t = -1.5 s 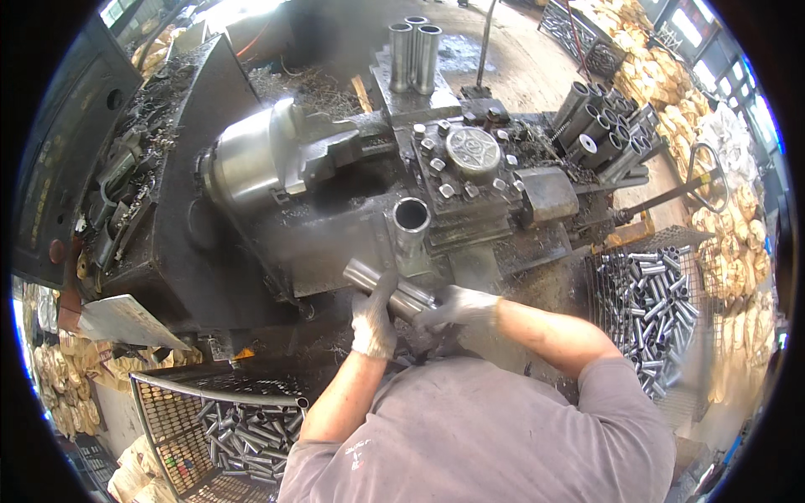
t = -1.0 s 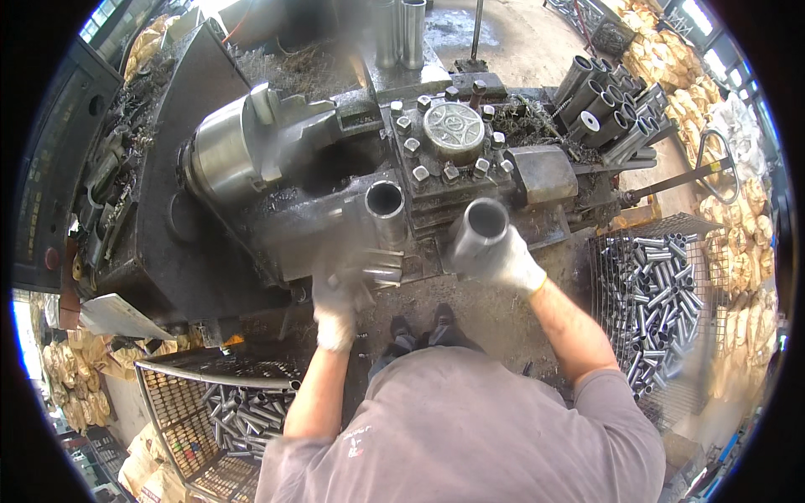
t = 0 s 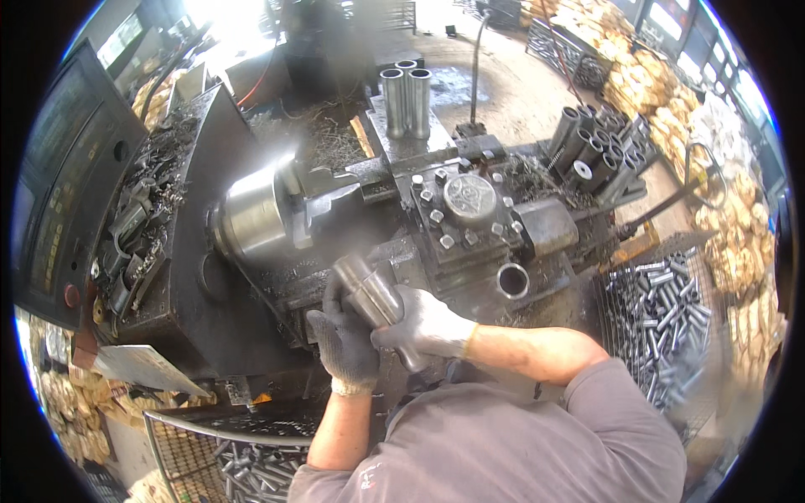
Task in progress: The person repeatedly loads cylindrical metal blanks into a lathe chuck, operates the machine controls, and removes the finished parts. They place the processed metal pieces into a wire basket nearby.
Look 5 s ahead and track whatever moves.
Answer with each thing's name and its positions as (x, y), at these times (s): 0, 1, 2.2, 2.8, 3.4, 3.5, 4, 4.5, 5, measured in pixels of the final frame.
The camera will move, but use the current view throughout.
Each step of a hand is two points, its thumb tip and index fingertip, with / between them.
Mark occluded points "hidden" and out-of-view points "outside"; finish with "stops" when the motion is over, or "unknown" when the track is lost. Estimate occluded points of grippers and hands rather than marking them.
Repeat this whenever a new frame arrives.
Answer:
flared steel tube: (506, 284) (506, 284) (506, 284) (469, 343) outside outside hidden hidden hidden
flared steel tube: (377, 309) (367, 188) (367, 186) (367, 186) hidden hidden hidden hidden hidden
left hand: (315, 306)/(354, 273) (245, 421)/(262, 417) (97, 268)/(72, 261) (429, 485)/(427, 485) (583, 492)/(575, 490) (605, 474)/(598, 471) (640, 476)/(637, 472) unknown
right hand: (373, 341)/(388, 308) (396, 201)/(397, 188) (566, 270)/(563, 255) (457, 342)/(455, 328) outside outside outside unknown

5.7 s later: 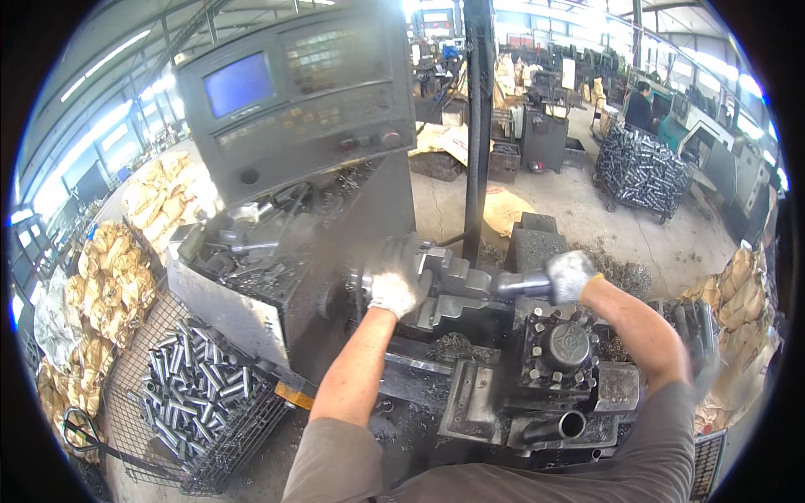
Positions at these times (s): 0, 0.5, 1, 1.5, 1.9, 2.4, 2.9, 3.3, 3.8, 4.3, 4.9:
flared steel tube: (555, 429) (555, 429) (555, 429) (556, 427) (420, 424) (461, 361) (500, 296) (496, 296) (496, 294) (496, 294) hidden
flared steel tube: (525, 284) (461, 398) (492, 441) hidden hidden hidden hidden hidden hidden hidden hidden
steel split sleeve half: (531, 290) (463, 412) (429, 426) (431, 425) (411, 422) (458, 379) hidden hidden hidden hidden hidden
steel split sleeve half: (531, 278) (467, 409) (476, 418) (476, 418) (477, 408) (474, 366) hidden hidden hidden hidden hidden
left hand: (426, 273)/(413, 236) (471, 400)/(476, 389) (419, 396)/(442, 406) (412, 391)/(445, 403) (419, 388)/(434, 402) (467, 373)/(483, 360) (383, 411)/(383, 407) (273, 406)/(290, 416) (285, 404)/(273, 399) (355, 175)/(335, 136) outside
right hand: (557, 296)/(556, 281) (462, 438)/(493, 398) (477, 461)/(500, 437) (541, 440)/(564, 419) (469, 424)/(479, 402) (461, 398)/(476, 342) (518, 318)/(512, 294) (514, 320)/(521, 309) (536, 308)/(539, 286) (501, 459)/(503, 447) (412, 478)/(407, 467)

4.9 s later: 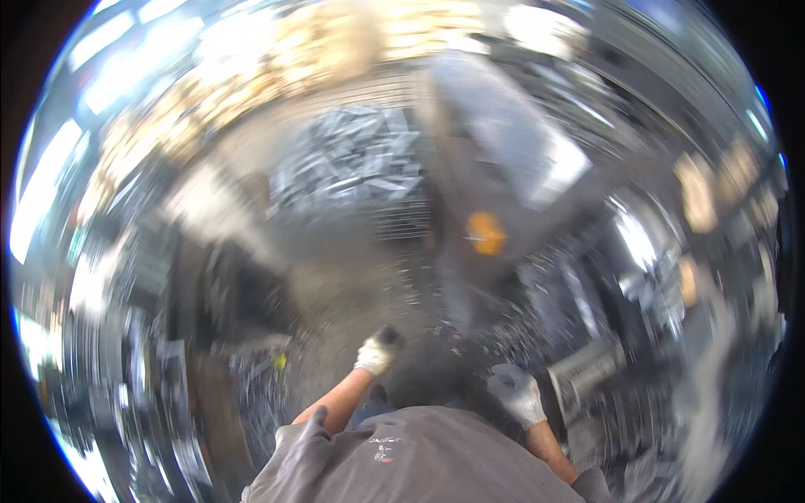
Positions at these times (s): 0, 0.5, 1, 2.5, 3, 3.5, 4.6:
flared steel tube: hidden hidden hidden (284, 204) (268, 364) (188, 487) (169, 468)
flared steel tube: hidden hidden hidden (312, 184) (255, 241) (118, 335) (122, 427)
left hand: (398, 346)/(392, 341) outside (272, 492)/(275, 497) (293, 219)/(294, 222) (284, 375)/(292, 374) (210, 479)/(206, 486) outside
right hand: (491, 382)/(495, 370) (418, 330)/(421, 328) (370, 331)/(374, 328) (316, 188)/(319, 184) (254, 251)/(263, 251) (128, 343)/(119, 336) (156, 458)/(154, 455)

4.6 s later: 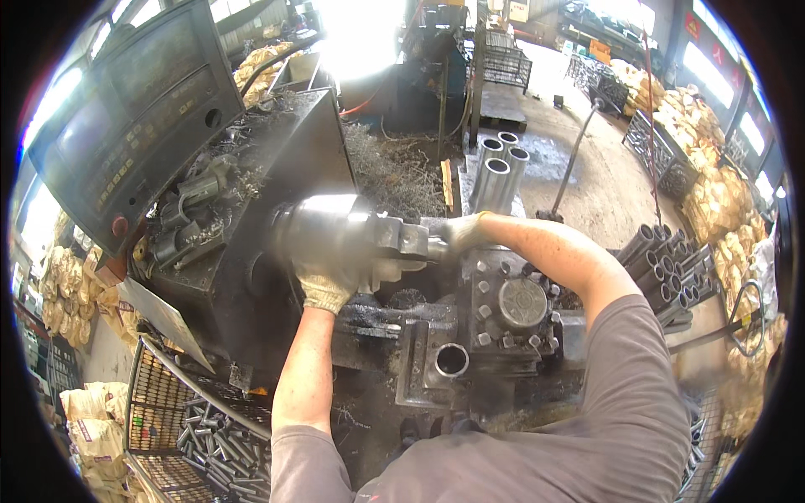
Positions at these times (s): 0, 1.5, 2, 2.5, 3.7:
flared steel tube: (434, 244) (413, 402) (516, 395) stops
flared steel tube: (448, 365) (448, 365) (447, 365) (366, 371) (443, 249)
steel split sleeve half: hidden (406, 398) (378, 388) (349, 375) hidden
left hand: (357, 251)/(339, 212) (409, 379)/(406, 365) (435, 376)/(418, 345) (324, 335)/(357, 329) (314, 388)/(317, 385)
right hand: (447, 264)/(448, 250) (407, 422)/(422, 414) (491, 399)/(499, 377) (414, 400)/(423, 388) (459, 271)/(460, 256)

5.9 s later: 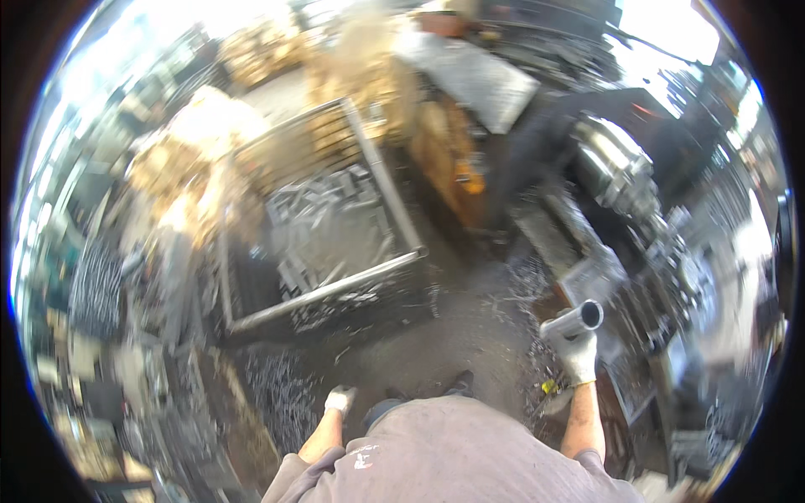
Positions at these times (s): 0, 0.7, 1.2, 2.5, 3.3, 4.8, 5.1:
flared steel tube: hidden (154, 481) (154, 481) (165, 483) (93, 452) hidden hidden
flared steel tube: (571, 322) (193, 424) (166, 435) (166, 435) (166, 435) (185, 448) outside
steel split sleeve half: hidden hidden hidden hidden (105, 448) (243, 484) outside
steel split sleeve half: hidden hidden hidden hidden (101, 437) (212, 473) (218, 465)
left hand: (354, 394)/(350, 390) outside outside outside outside (222, 490)/(228, 472) outside/(228, 500)
right hand: (548, 329)/(553, 327) (210, 434)/(203, 423) (141, 425)/(139, 430) (176, 472)/(172, 473) (115, 448)/(106, 439) (206, 451)/(190, 442) (231, 467)/(218, 461)

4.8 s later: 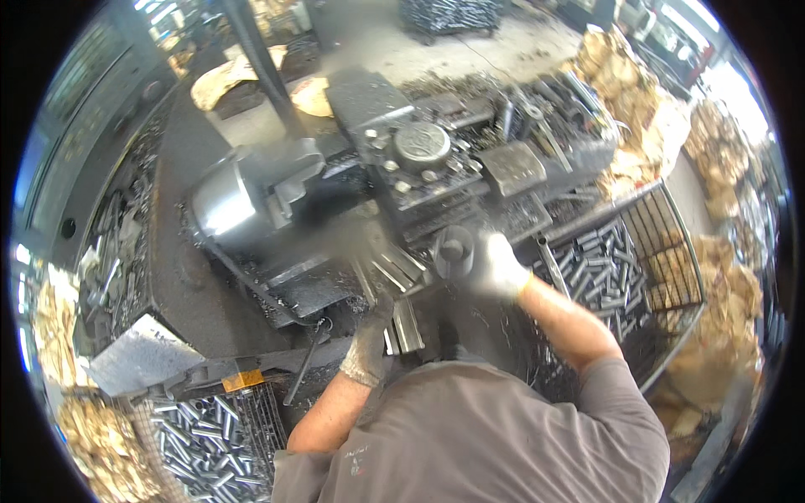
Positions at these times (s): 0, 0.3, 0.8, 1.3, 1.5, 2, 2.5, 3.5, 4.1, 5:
flared steel tube: (454, 254) (348, 307) (290, 143) (338, 150) (344, 150) (336, 147) (336, 147) hidden hidden hidden
steel split sleeve half: (401, 328) (341, 314) (311, 161) hidden hidden hidden hidden hidden hidden hidden
steel split sleeve half: (398, 269) (398, 260) (313, 137) hidden hidden hidden hidden hidden hidden hidden
left hand: (378, 292)/(406, 295) (318, 275)/(345, 276) (281, 236)/(274, 202) (285, 378)/(290, 373) (247, 406)/(261, 401) (246, 397)/(255, 396) (150, 162)/(119, 147) outside (628, 459)/(637, 456) outside
right hand: (442, 273)/(444, 239) (401, 281)/(400, 254) (329, 174)/(319, 134) (364, 167)/(351, 152) (373, 163)/(373, 147) (350, 144)/(344, 124) (457, 252)/(443, 232) (382, 454)/(374, 449) outside/(423, 502) (201, 457)/(198, 454)

